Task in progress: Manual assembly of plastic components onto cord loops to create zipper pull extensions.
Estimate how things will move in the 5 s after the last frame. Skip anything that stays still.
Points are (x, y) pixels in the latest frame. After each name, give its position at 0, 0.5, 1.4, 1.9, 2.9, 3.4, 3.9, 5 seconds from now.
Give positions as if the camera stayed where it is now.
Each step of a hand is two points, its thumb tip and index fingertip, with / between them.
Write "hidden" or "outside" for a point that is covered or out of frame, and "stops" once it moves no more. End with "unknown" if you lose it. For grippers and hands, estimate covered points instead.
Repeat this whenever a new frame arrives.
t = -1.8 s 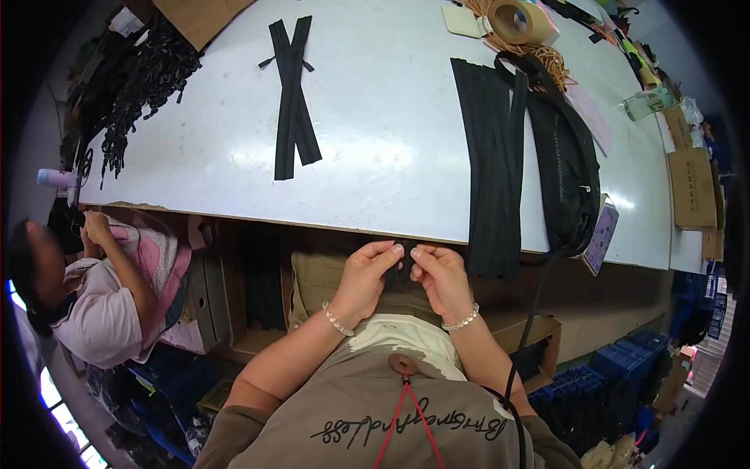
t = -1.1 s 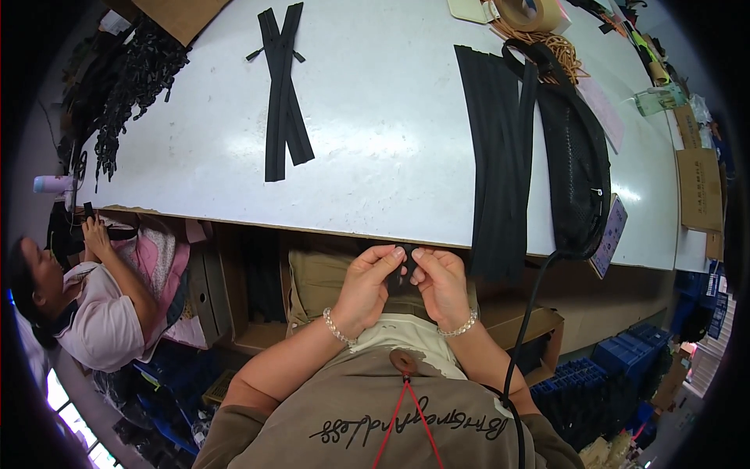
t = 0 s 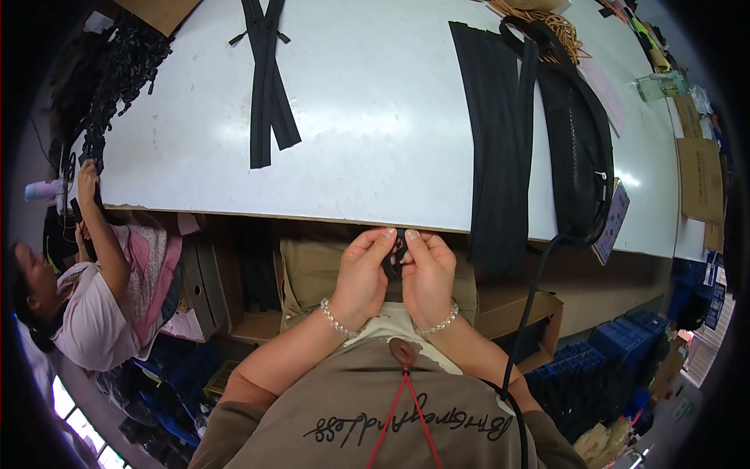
black zipper tape: (393, 269) (399, 271) (403, 269) (402, 257) (395, 273) (404, 274) (395, 254) (381, 253)
black zipper slider with pull: (401, 238) (406, 254) (408, 256) (409, 252) (402, 253) (403, 281) hidden (410, 288)
left hand: (389, 234)/(391, 235) (394, 268)/(394, 262) (397, 268)/(398, 259) (399, 261)/(398, 250) (402, 278)/(406, 267) (398, 273)/(404, 263) (407, 295)/(412, 283) (398, 304)/(400, 293)
right hand: (414, 233)/(412, 235) (412, 274)/(416, 267) (417, 277)/(424, 271) (417, 264)/(421, 258) (412, 284)/(418, 278) (410, 283)/(415, 280) (416, 299)/(426, 301) (412, 305)/(416, 302)

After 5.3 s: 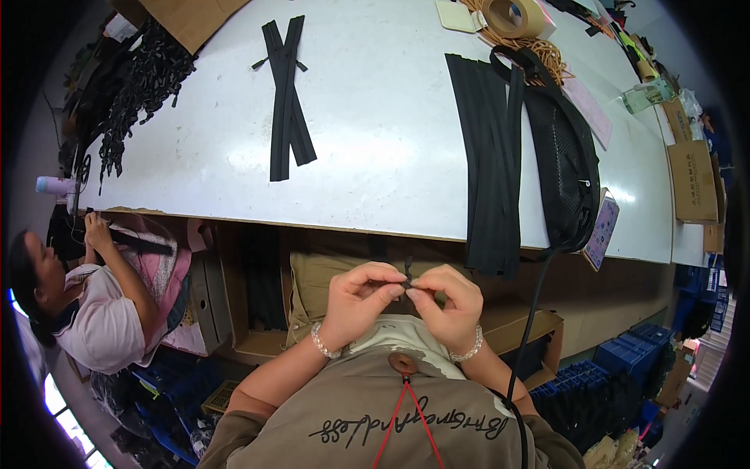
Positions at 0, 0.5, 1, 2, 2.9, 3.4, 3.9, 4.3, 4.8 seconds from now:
black zipper tape: (380, 252) (398, 277) (402, 275) (391, 278) (390, 281) (390, 280) (390, 277) (400, 260) (402, 273)
black zipper slider with pull: (408, 278) (406, 272) (407, 271) (404, 252) (401, 250) (403, 250) (403, 249) (406, 257) (409, 260)
left hand: (400, 291)/(401, 279) (397, 283)/(398, 274) (399, 277)/(400, 269) (393, 251)/(395, 249) (390, 249)/(394, 249) (392, 250)/(396, 250) (395, 248)/(396, 247) (399, 267)/(395, 255) (403, 278)/(398, 270)
right hand: (415, 290)/(420, 284) (414, 281)/(414, 276) (414, 278)/(417, 270) (412, 247)/(408, 253) (411, 250)/(409, 254) (411, 250)/(408, 253) (413, 246)/(412, 250) (414, 259)/(414, 253) (417, 273)/(422, 267)

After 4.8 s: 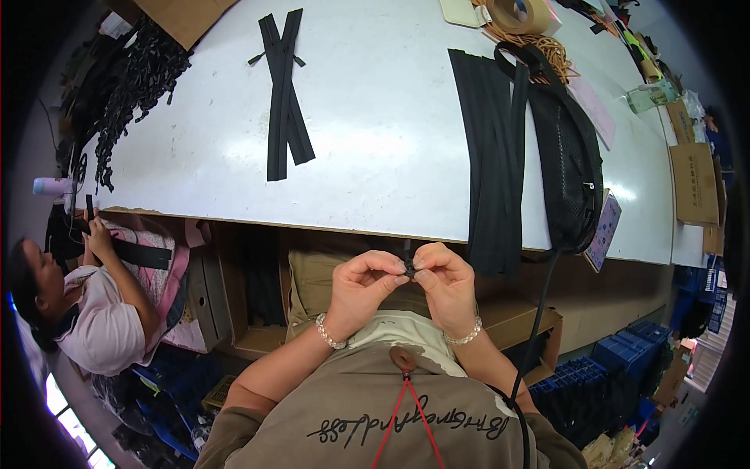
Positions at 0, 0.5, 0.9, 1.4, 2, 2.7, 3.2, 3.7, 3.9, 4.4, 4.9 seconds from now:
black zipper tape: (402, 274) (401, 257) (398, 267) (405, 273) (397, 294) (386, 267) (370, 264) (370, 264) (371, 264) (378, 265) (361, 269)
black zipper slider with pull: (409, 261) (407, 264) (406, 255) (411, 268) (422, 273) (409, 295) (410, 296) (411, 288) (414, 285) (410, 305) (414, 298)
left hand: (403, 280)/(398, 271) (401, 263)/(401, 256) (399, 253)/(401, 247) (401, 277)/(403, 262) (404, 305)/(413, 287) (401, 314)/(405, 298) (401, 315)/(406, 300) (400, 315)/(411, 301) (394, 310)/(413, 301) (401, 313)/(397, 301) (398, 313)/(402, 309)
right hand: (417, 275)/(423, 269) (417, 258)/(414, 256) (415, 250)/(410, 251) (407, 285)/(414, 276) (409, 307)/(414, 296) (415, 307)/(419, 303) (413, 314)/(417, 307) (411, 315)/(414, 309) (414, 313)/(418, 307) stops

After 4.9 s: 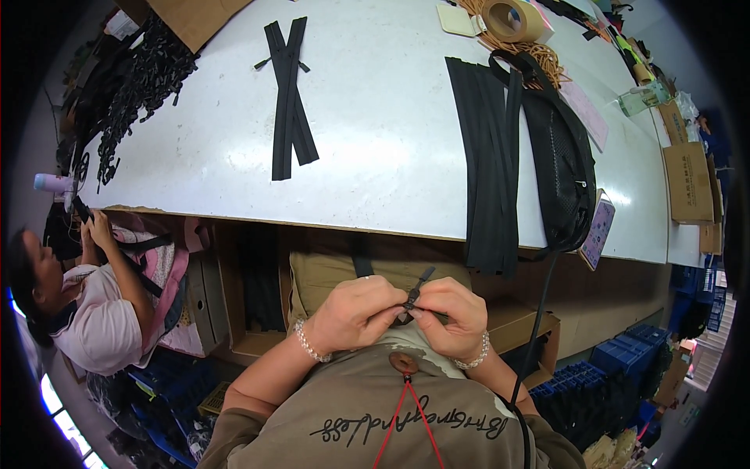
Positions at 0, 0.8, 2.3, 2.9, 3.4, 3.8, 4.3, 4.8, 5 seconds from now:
black zipper tape: (363, 265) (365, 264) (389, 274) (410, 271) (419, 271) (406, 269) (392, 266) (402, 268) (400, 267)
black zipper slider with pull: (415, 293) (411, 300) (422, 289) (423, 271) (430, 307) (427, 305) (423, 303) (420, 301) (418, 299)
left hand: (399, 309)/(404, 303) (402, 315)/(399, 310) outside outside (424, 314)/(434, 294) (418, 320)/(422, 301) (418, 317)/(416, 302) (413, 316)/(407, 305) (412, 309)/(406, 298)
right hand: (418, 307)/(421, 302) (413, 318)/(415, 309) (439, 288)/(441, 287) (440, 290)/(442, 284) (438, 309)/(443, 301) (430, 308)/(433, 304) stops

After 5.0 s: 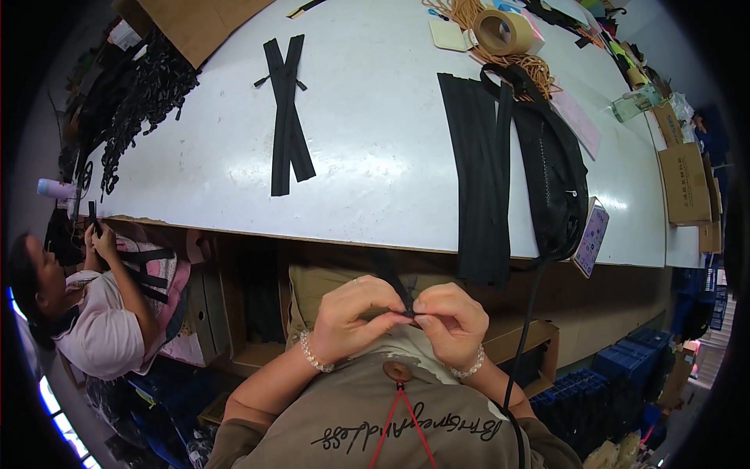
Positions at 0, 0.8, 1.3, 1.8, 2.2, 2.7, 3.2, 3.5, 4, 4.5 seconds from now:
black zipper tape: (393, 278) (368, 265) (368, 264) (375, 267) (371, 265) (365, 270) (372, 272) (378, 276) (387, 275) (397, 276)
black zipper slider with pull: (410, 308) (409, 295) (410, 292) (404, 288) (412, 284) (401, 305) (404, 313) (406, 310) (403, 302) (402, 276)
right hand: (419, 316)/(424, 309) (414, 311)/(414, 303) (412, 310)/(413, 302) (411, 304)/(410, 299) (414, 302)/(415, 298) (413, 306)/(416, 307) (413, 311)/(416, 315) (413, 305)/(414, 308) (416, 315)/(415, 307) (407, 280)/(407, 282)

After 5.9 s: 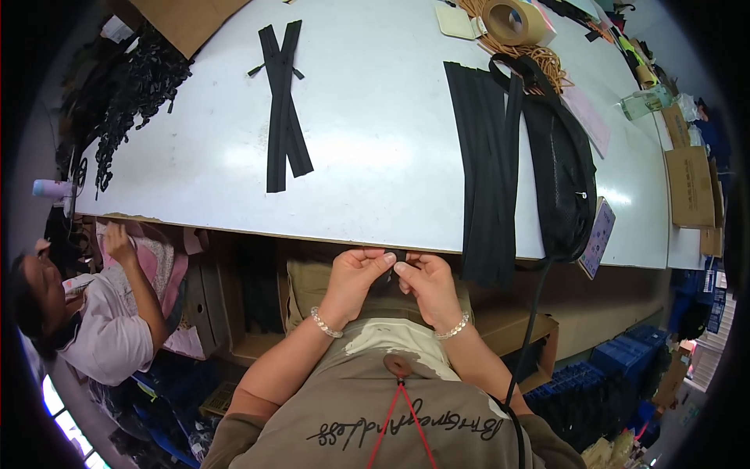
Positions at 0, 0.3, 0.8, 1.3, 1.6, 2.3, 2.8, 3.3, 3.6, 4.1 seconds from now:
black zipper tape: (396, 260) (393, 267) (393, 268) (388, 275) (394, 283) (393, 283) (392, 270) (392, 273) (396, 268) (400, 270)
left hand: (390, 257)/(392, 254) (392, 256)/(391, 255) (392, 257)/(394, 255) (392, 257)/(393, 253) (393, 284)/(391, 277) (393, 288)/(390, 280) (393, 262)/(389, 259) (391, 260)/(393, 260) (393, 266)/(392, 259) (396, 270)/(394, 264)
right hand: (402, 262)/(403, 261) (404, 261)/(405, 261) (408, 255)/(407, 260) (411, 252)/(411, 258) (409, 278)/(410, 272) (408, 282)/(411, 277) (409, 257)/(406, 258) (409, 257)/(407, 261) (412, 262)/(411, 260) (415, 267)/(413, 261)

